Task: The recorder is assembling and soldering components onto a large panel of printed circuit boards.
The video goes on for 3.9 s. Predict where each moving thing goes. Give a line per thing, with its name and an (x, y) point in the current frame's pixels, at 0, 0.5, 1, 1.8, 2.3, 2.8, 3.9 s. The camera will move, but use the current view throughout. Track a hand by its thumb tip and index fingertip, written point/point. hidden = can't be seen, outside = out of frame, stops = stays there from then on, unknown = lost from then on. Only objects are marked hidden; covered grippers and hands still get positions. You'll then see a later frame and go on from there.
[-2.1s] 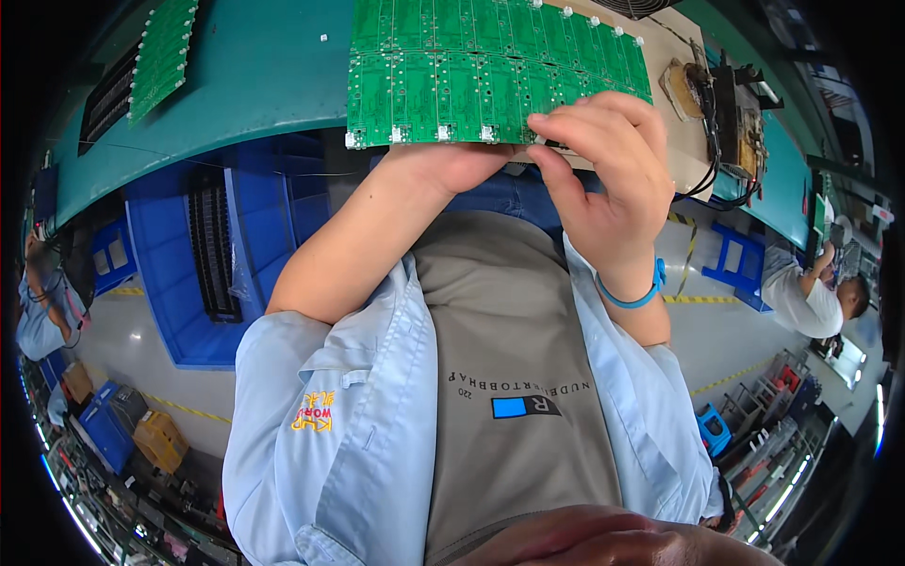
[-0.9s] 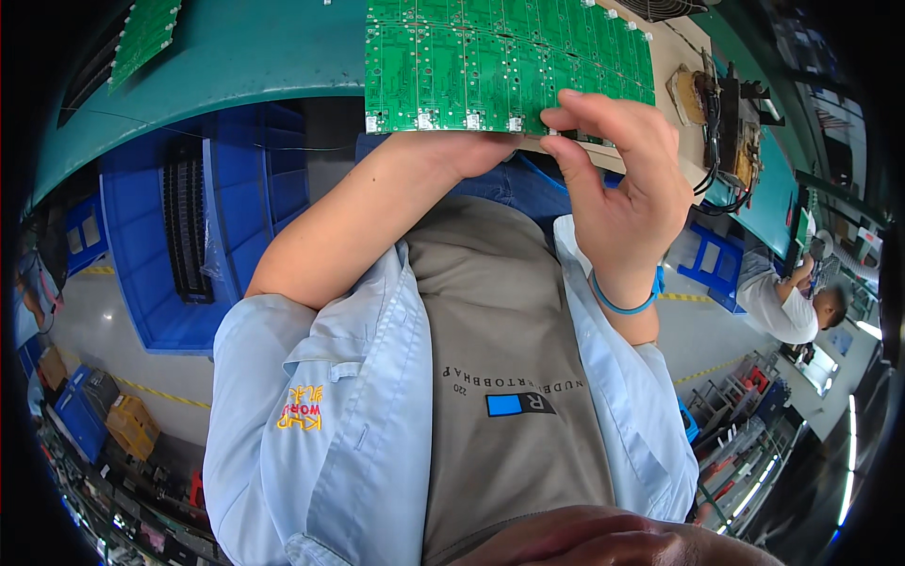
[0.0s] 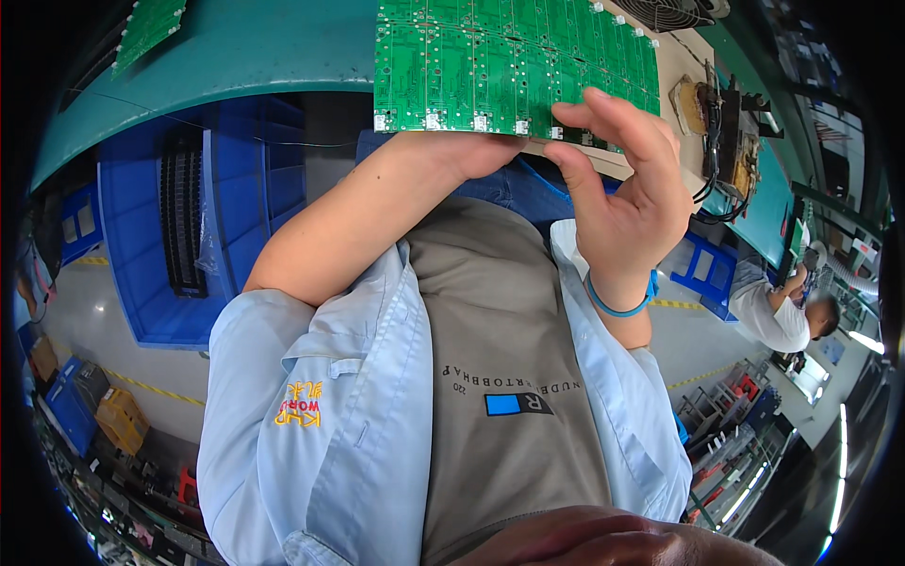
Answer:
green circuit board panel: (516, 48) (467, 2) outside outside outside outside hidden
small brown cardboard sheet: (608, 160) (608, 160) (532, 73) (526, 66) (526, 59) (523, 62) (547, 91)
left hand: (473, 27)/(547, 34) outside outside outside unknown
right hand: (553, 144)/(584, 99) (664, 166)/(688, 152) (613, 173)/(622, 159) (588, 170)/(592, 158) (584, 172)/(583, 162) (583, 173)/(581, 163) (616, 199)/(614, 184)

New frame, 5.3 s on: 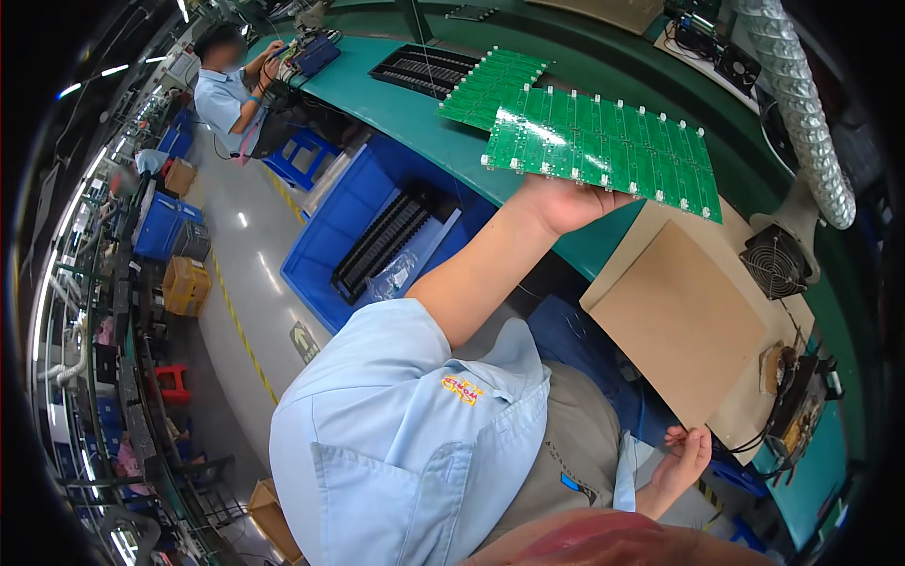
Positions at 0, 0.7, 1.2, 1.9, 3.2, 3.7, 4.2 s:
green circuit board panel: (601, 144) (607, 127) (633, 161) (600, 221) hidden hidden hidden
small brown cardboard sheet: (679, 320) (750, 356) (771, 312) (694, 229) hidden (664, 253) (659, 246)
left hand: (579, 129)/(629, 131) (593, 113)/(636, 114) (598, 142)/(639, 145) (668, 213)/(702, 226) (613, 196)/(662, 198) (621, 202)/(669, 203) (616, 200)/(661, 198)
right hand: (697, 433)/(690, 428) (730, 482)/(732, 463) (734, 454)/(728, 444) (756, 375)/(740, 365) unknown

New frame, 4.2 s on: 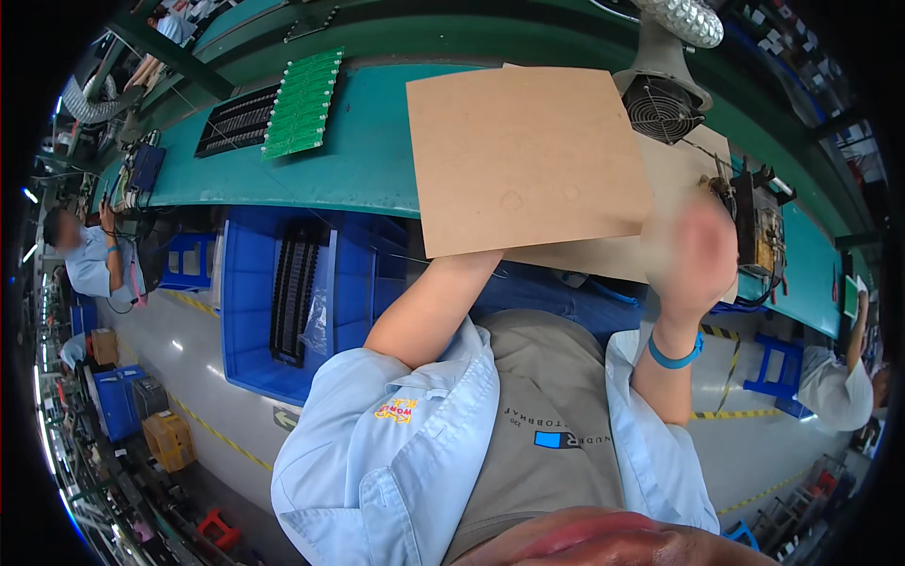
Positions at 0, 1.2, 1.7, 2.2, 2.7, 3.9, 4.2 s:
green circuit board panel: hidden (518, 280) (618, 221) (587, 215) (572, 221) (585, 217) (605, 184)
small brown cardboard sheet: (523, 156) (576, 165) (667, 219) (605, 219) (579, 224) (587, 219) (604, 184)
left hand: (454, 139)/(499, 110) (581, 202)/(622, 166) (624, 195)/(612, 145) (605, 199)/(583, 163) (597, 218)/(581, 182) (499, 178)/(486, 149) (478, 190)/(473, 162)
right hand: (686, 219)/(676, 210) (571, 220)/(603, 155) (568, 344)/(608, 240) (579, 315)/(598, 243) (582, 309)/(594, 260) (609, 296)/(609, 285) (616, 290)/(618, 282)

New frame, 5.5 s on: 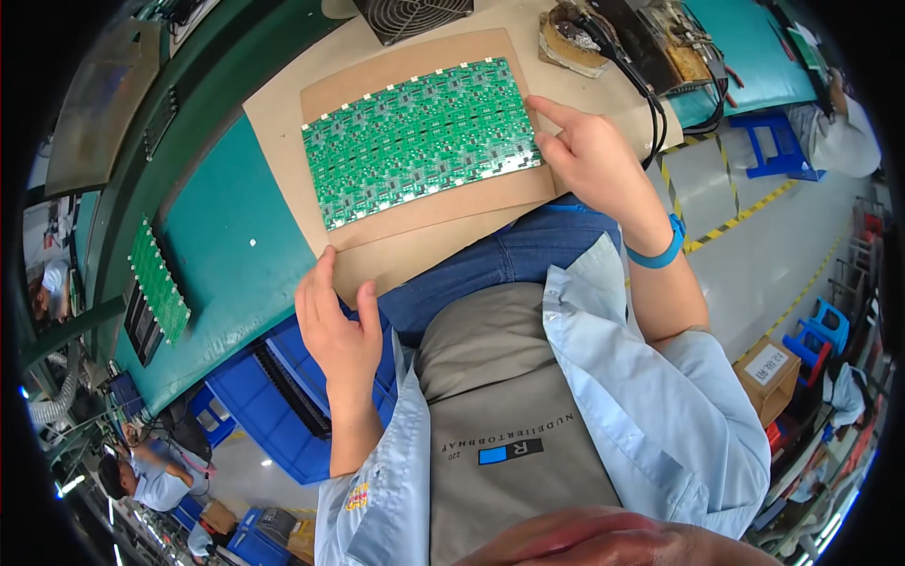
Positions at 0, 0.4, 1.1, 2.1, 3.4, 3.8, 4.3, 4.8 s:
left hand: (364, 285)/(331, 252) (374, 288)/(343, 253) (326, 549)/(304, 492) outside/(349, 556) outside outside outside/(402, 553) (402, 312)/(389, 243)
right hand: (556, 138)/(537, 106) (550, 106)/(534, 90) (560, 91)/(543, 81) (568, 87)/(546, 78) unknown

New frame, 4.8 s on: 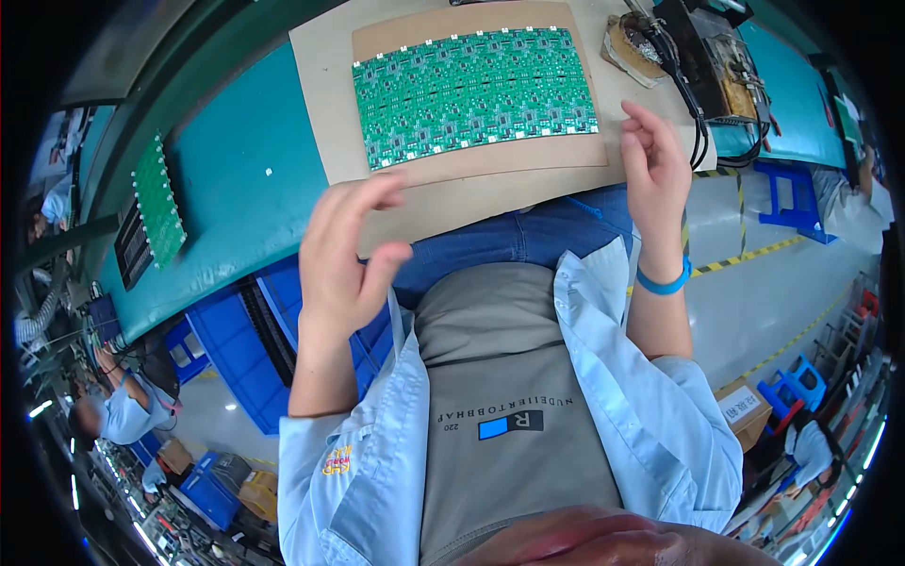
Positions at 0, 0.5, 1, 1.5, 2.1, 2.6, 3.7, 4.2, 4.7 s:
thin solder wire: (311, 269) (311, 269) (311, 269) (311, 269) (311, 269) (241, 342) (384, 395) (556, 325) (546, 219)
left hand: (419, 267)/(416, 194) (379, 217)/(356, 172) (397, 275)/(395, 235) (389, 258)/(378, 234) (311, 242)/(303, 233) (332, 281)/(327, 282) (348, 336)/(349, 334) (360, 309)/(367, 310) (353, 295)/(355, 286)
right hand: (628, 139)/(624, 106) (606, 178)/(610, 124) (608, 167)/(610, 120) (621, 175)/(626, 145) (600, 205)/(599, 180) (568, 228)/(557, 212) (569, 293)/(575, 293) (632, 230)/(640, 237) (636, 188)/(648, 194)

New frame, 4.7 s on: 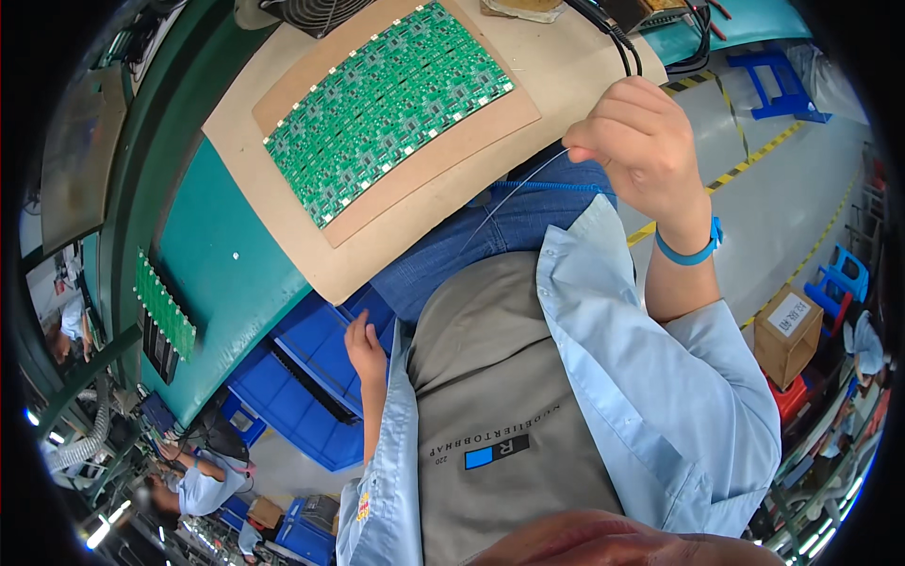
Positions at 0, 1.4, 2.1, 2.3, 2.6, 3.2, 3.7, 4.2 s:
thin solder wire: (495, 209) (464, 200) (416, 269) (416, 249) (408, 221) (423, 87) (430, 76) (432, 78)
black soldering iron: (594, 14) (594, 14) (594, 14) (594, 14) (594, 14) (641, 32) (631, 34) (623, 35)
left hand: (368, 323)/(369, 314) (466, 245)/(433, 186) (451, 262)/(440, 262) (455, 245)/(446, 243) (462, 209)/(465, 202) (481, 127)/(486, 113) (483, 109)/(491, 95) (486, 107)/(496, 90)
right hand: (576, 143)/(589, 147) (625, 182)/(622, 177) (535, 202)/(533, 208) (535, 191)/(535, 200) (548, 163)/(537, 151) (688, 59)/outside (703, 79)/(636, 8) (697, 80)/(631, 12)

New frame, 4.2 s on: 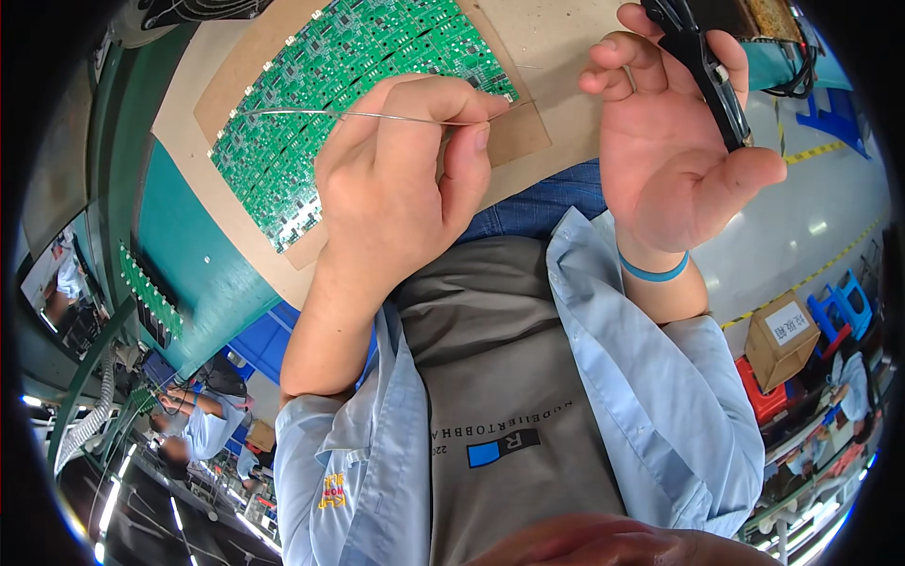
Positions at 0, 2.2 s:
thin solder wire: (365, 116) (468, 51)
left hand: (465, 122)/(478, 109) (463, 103)/(480, 92)

